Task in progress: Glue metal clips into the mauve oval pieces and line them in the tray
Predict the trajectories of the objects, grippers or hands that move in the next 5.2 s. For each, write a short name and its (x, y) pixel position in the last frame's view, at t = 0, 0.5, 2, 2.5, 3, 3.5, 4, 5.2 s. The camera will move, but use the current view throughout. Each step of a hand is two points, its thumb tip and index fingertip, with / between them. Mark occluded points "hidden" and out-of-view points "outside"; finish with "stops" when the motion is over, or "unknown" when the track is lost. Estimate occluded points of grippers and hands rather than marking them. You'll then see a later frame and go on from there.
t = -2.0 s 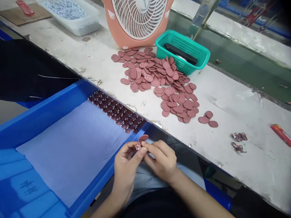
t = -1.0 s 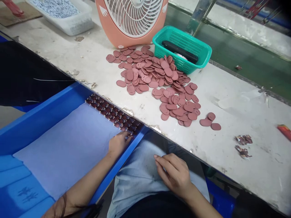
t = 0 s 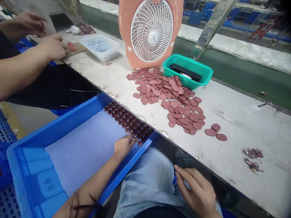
left hand: (135, 141)/(133, 138) (124, 127)/(122, 123) (122, 122)/(120, 118) unknown
right hand: (179, 173)/(176, 168) (180, 172)/(176, 167) (179, 168)/(176, 163) (180, 167)/(177, 162) (180, 167)/(177, 162) (181, 168)/(177, 163) (181, 171)/(179, 166) (279, 176)/(281, 173)

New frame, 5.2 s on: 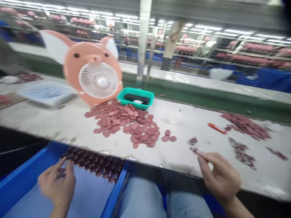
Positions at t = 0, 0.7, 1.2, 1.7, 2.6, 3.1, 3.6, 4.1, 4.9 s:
translucent glue bottle: (175, 118) (175, 118) (175, 118) (175, 118) (194, 123) (216, 138) (200, 130) (229, 168) (201, 181)
mauve oval piece: hidden hidden hidden hidden hidden hidden hidden (173, 167) (180, 185)
small metal clip: hidden (170, 96) (183, 115) hidden hidden hidden hidden hidden hidden
bunch of mauve oval pieces: (145, 134) (145, 134) (145, 134) (147, 133) (156, 134) (172, 139) (169, 142) stops
right hand: (199, 156)/(196, 153) (172, 94)/(172, 92) (183, 115)/(183, 113) (186, 125)/(185, 122) (188, 127)/(187, 123) (208, 138)/(202, 134) (195, 132)/(192, 132) (221, 171)/(210, 162) (186, 187)/(188, 178)

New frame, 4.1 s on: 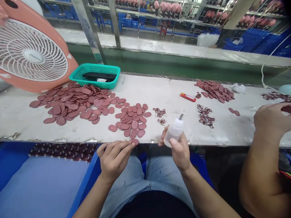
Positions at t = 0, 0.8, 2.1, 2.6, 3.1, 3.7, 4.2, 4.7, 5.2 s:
translucent glue bottle: (174, 133) (147, 150) (154, 175) (149, 176) (149, 175) (153, 172) (151, 167) (190, 117) (182, 120)
mauve oval piece: (134, 142) (131, 158) (108, 176) (109, 176) (107, 177) (108, 177) (111, 176) (110, 166) (114, 163)
left hand: (130, 147)/(135, 145) (131, 163)/(132, 158) (105, 184)/(109, 164) (108, 183)/(111, 164) (105, 185)/(109, 166) (106, 185)/(109, 165) (108, 183)/(111, 164) (111, 168)/(110, 155) (113, 163)/(112, 153)
right hand: (168, 137)/(165, 131) (133, 159)/(140, 150) (154, 187)/(148, 162) (150, 181)/(146, 161) (151, 181)/(147, 160) (153, 179)/(151, 158) (158, 165)/(149, 153) (180, 119)/(186, 112) (162, 124)/(160, 120)

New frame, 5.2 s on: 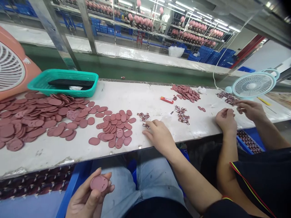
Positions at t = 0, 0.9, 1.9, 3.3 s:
mauve oval piece: (99, 183) (101, 198) (95, 200) (87, 206)
small metal clip: (146, 125) (105, 189) (100, 201) (88, 202)
left hand: (98, 184)/(97, 172) (97, 199)/(110, 191) (94, 201)/(108, 186) (81, 206)/(98, 192)
right hand: (147, 129)/(146, 126) (107, 196)/(99, 195) (101, 203)/(94, 209) (95, 205)/(85, 198)

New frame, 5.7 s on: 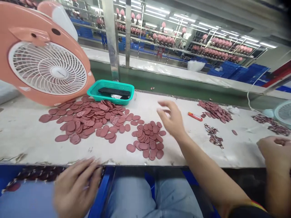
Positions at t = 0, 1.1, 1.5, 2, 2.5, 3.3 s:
translucent glue bottle: (203, 143) (203, 143) (203, 143) (200, 137) (204, 190) (206, 213)
mauve oval piece: hidden (138, 174) (163, 213) (162, 203) (152, 197) (152, 204)
left hand: (107, 169)/(109, 158) (136, 173)/(133, 164) outside/(164, 192) (166, 206)/(158, 187) (155, 201)/(148, 184) (155, 211)/(149, 190)
right hand: (160, 108)/(159, 103) (158, 105)/(157, 106) (164, 217)/(160, 215) (195, 142)/(199, 134) (205, 207)/(194, 176) outside/(189, 189)

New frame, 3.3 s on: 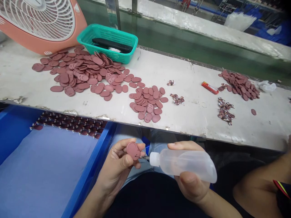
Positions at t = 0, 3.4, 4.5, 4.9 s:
translucent glue bottle: (184, 165) (173, 109) stops
mauve oval piece: (133, 151) (128, 141) (135, 175) (135, 176)
small metal clip: hidden (218, 21) (138, 170) (139, 172)
left hand: (133, 156)/(133, 141) (130, 144)/(130, 133) (135, 179)/(138, 162) (133, 174)/(136, 161)
right hand: (186, 173)/(174, 145) (210, 32)/(204, 29) (143, 181)/(141, 175) (143, 179)/(141, 176)

